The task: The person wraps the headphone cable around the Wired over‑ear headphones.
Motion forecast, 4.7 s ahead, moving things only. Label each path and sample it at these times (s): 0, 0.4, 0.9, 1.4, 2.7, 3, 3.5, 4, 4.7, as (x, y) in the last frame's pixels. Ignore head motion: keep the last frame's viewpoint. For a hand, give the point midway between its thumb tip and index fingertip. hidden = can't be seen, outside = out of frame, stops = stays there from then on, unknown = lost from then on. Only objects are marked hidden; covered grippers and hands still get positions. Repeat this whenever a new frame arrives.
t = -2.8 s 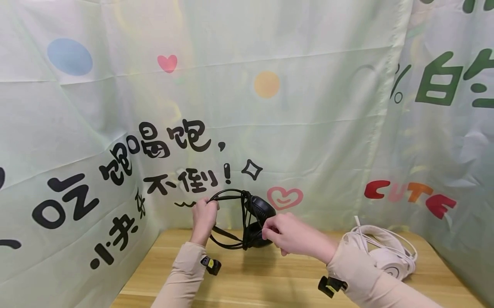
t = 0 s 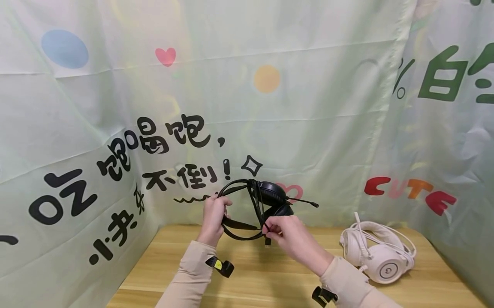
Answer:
black wired over-ear headphones: (257, 210) (259, 210) (258, 211) (258, 212) (254, 207) (254, 206) (253, 205) stops
left hand: (230, 198) (235, 203) (235, 207) (234, 208) (227, 202) (224, 202) (223, 201) stops
right hand: (271, 237) (267, 229) (264, 231) (263, 234) (266, 250) (261, 242) (259, 237) (259, 242) (268, 245)

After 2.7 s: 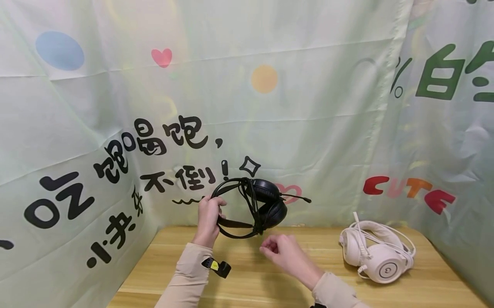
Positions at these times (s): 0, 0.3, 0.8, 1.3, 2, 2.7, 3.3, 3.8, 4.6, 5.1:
black wired over-ear headphones: (252, 208) (252, 207) (251, 206) (247, 206) (248, 207) (253, 217) (254, 221) (250, 236) (236, 254) (235, 255)
left hand: (225, 204) (222, 203) (221, 202) (217, 203) (218, 203) (224, 213) (226, 219) (223, 227) (210, 247) (211, 251)
right hand: (265, 251) (260, 243) (258, 238) (258, 243) (267, 246) (271, 249) (274, 256) (285, 253) (293, 249) (296, 249)

